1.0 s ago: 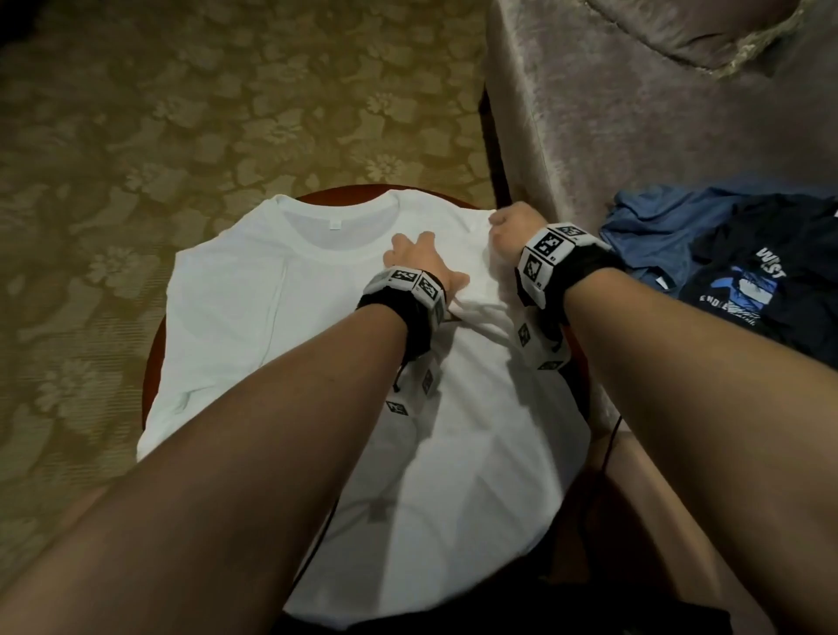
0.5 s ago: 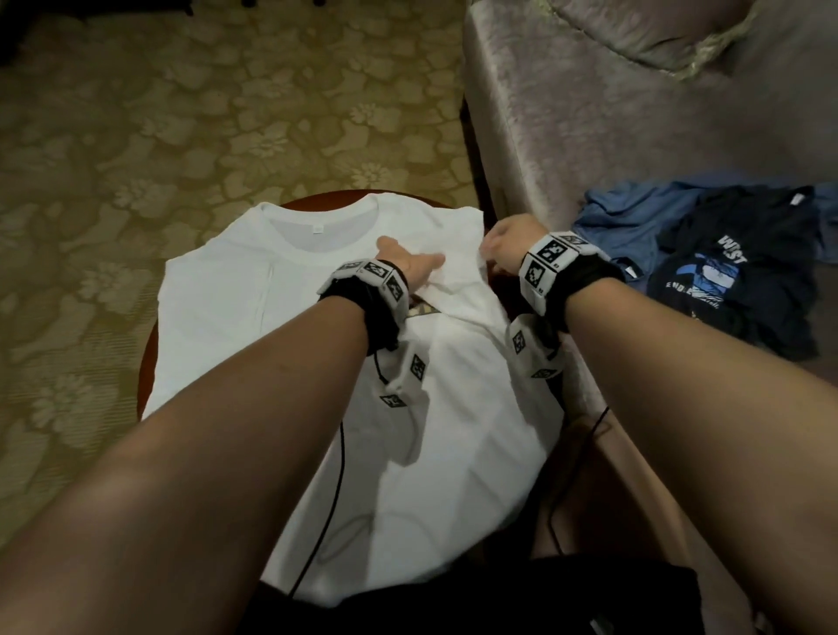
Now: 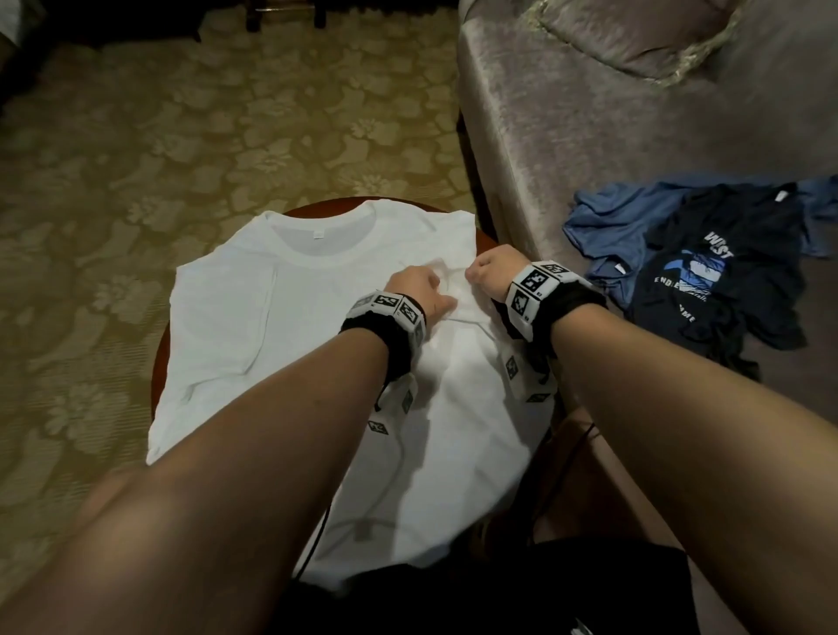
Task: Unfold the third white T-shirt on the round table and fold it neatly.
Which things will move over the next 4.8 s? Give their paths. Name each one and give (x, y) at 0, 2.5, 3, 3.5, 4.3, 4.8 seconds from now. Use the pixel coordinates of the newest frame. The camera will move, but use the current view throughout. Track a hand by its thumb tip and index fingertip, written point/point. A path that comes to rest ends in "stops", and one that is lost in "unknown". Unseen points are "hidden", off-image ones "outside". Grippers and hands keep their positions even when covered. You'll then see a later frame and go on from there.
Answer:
white T-shirt: (367, 367) (346, 385) (348, 388) (352, 376) (340, 322) (337, 324)
right hand: (467, 269)/(467, 281) (483, 336)/(485, 330) (470, 327)/(501, 315) (478, 319)/(478, 319) (462, 375)/(454, 360) (467, 371)/(459, 365)

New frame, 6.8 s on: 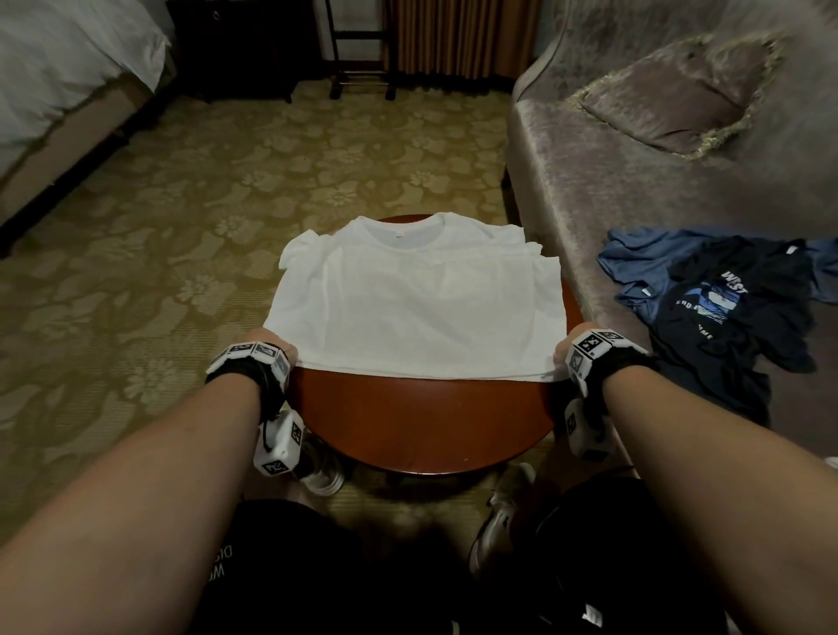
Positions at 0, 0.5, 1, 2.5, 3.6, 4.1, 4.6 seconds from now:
white T-shirt: hidden (420, 303) (418, 303) (421, 295) (450, 327) (445, 366) (454, 362)

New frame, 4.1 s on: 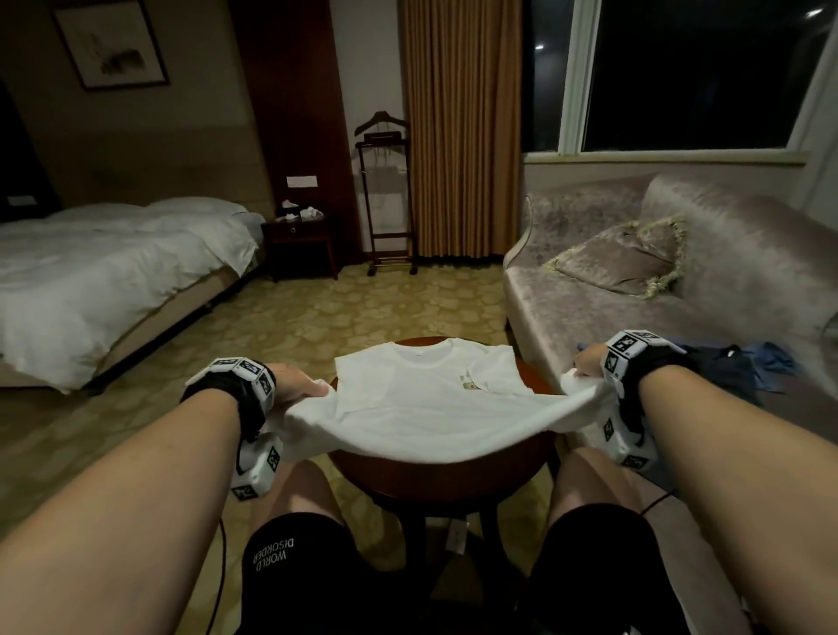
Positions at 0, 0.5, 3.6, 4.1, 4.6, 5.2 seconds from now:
white T-shirt: (439, 406) (445, 405) (435, 390) stops
left hand: (329, 388)/(314, 402) (300, 333)/(294, 355) unknown

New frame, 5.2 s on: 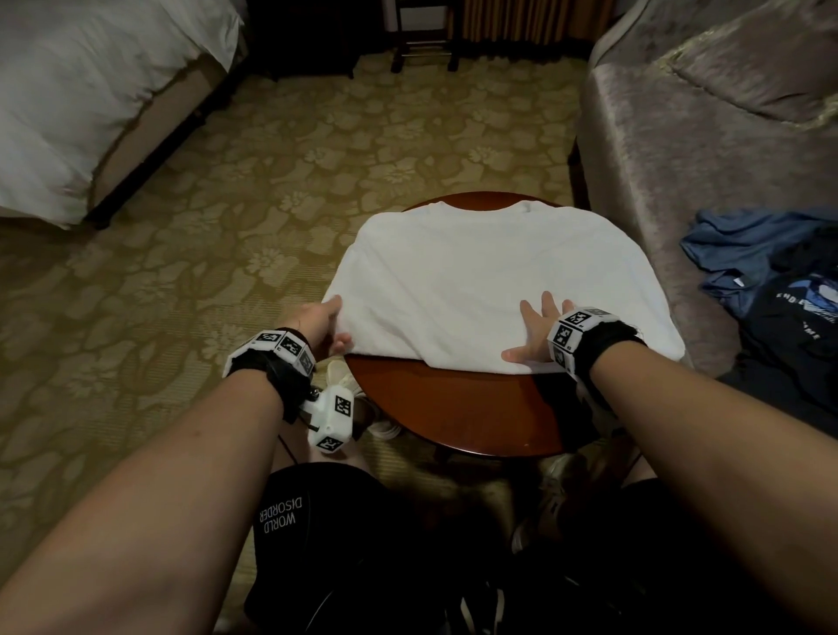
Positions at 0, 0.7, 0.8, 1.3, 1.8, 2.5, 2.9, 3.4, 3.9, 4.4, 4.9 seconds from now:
white T-shirt: (498, 285) (494, 292) (494, 293) (496, 288) (486, 288) (484, 297) (485, 297) (472, 293) (513, 293) (568, 285) (555, 288)
left hand: (341, 304)/(338, 320) (354, 376)/(334, 342) (347, 367)/(331, 320) (375, 337)/(331, 319) (367, 315)/(311, 298) (357, 312)/(343, 281) (369, 298)/(352, 262) (365, 304)/(347, 278) (479, 260)/(466, 239) (636, 276)/(611, 221) (561, 324)/(528, 295)
right hand: (502, 356)/(524, 303) (510, 363)/(536, 299) (505, 363)/(532, 296) (412, 354)/(429, 303) (410, 339)/(432, 302) (479, 342)/(506, 290) (477, 343)/(506, 290) (463, 338)/(492, 292) (594, 297)/(583, 304) (631, 270)/(601, 303) (601, 270)/(591, 303)

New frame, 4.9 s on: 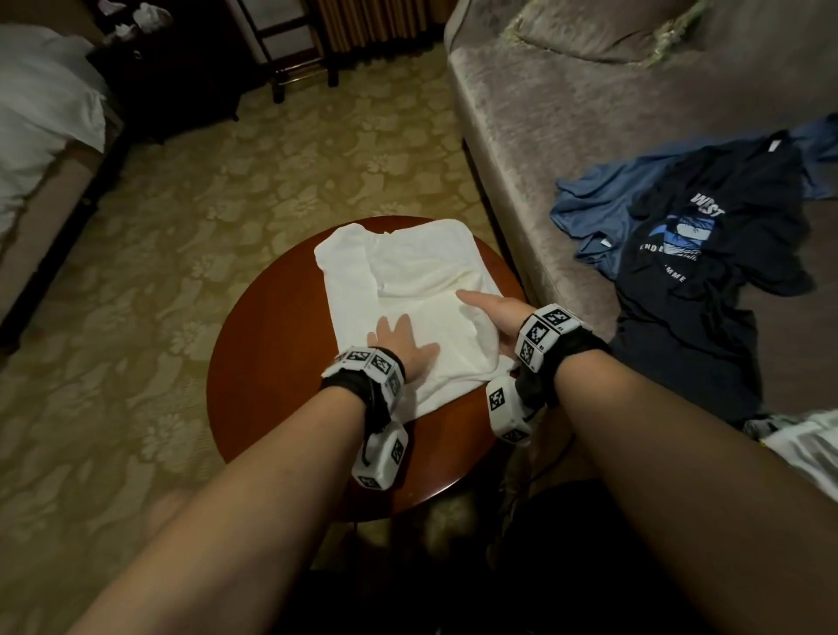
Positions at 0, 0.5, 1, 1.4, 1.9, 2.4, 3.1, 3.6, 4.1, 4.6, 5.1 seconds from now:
white T-shirt: (416, 312) (395, 323) (376, 330) (375, 331) (378, 342) (374, 345) (381, 338) (404, 334) (407, 334) (405, 337) (372, 350)
left hand: (433, 345)/(402, 322) (420, 394)/(368, 325) (373, 412)/(342, 328) (339, 402)/(319, 325) (303, 355)/(255, 354) (295, 372)/(260, 335) (336, 315)/(326, 273) (370, 324)/(348, 297) (387, 334)/(349, 355) (383, 337)/(351, 349) (303, 319)/(302, 301)
right hand: (441, 288)/(459, 314) (441, 305)/(421, 304) (447, 290)/(458, 241) (394, 356)/(414, 307) (406, 360)/(422, 306) (401, 359)/(433, 303) (426, 303)/(424, 330) (409, 312)/(440, 324) (444, 328)/(450, 331) (446, 340)/(440, 342) (387, 298)/(406, 309)

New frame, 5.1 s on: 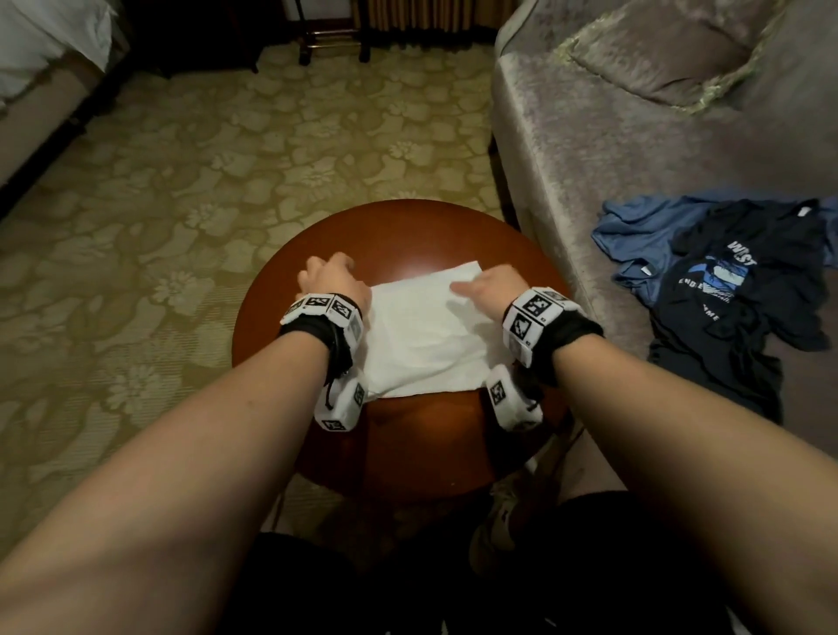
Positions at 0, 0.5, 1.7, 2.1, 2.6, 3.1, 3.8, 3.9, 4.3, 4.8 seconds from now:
white T-shirt: (422, 333) (414, 337) (414, 337) (415, 260) (479, 127) outside outside outside outside outside
left hand: (352, 288)/(352, 270) (378, 308)/(375, 317) (399, 364)/(358, 294) (377, 276)/(308, 251) (421, 155)/(418, 175) (817, 120)/(709, 157) outside outside outside outside
right hand: (449, 282)/(470, 297) (447, 334)/(469, 302) (458, 295)/(482, 280) (431, 205)/(430, 188) outside outside outside outside outside outside

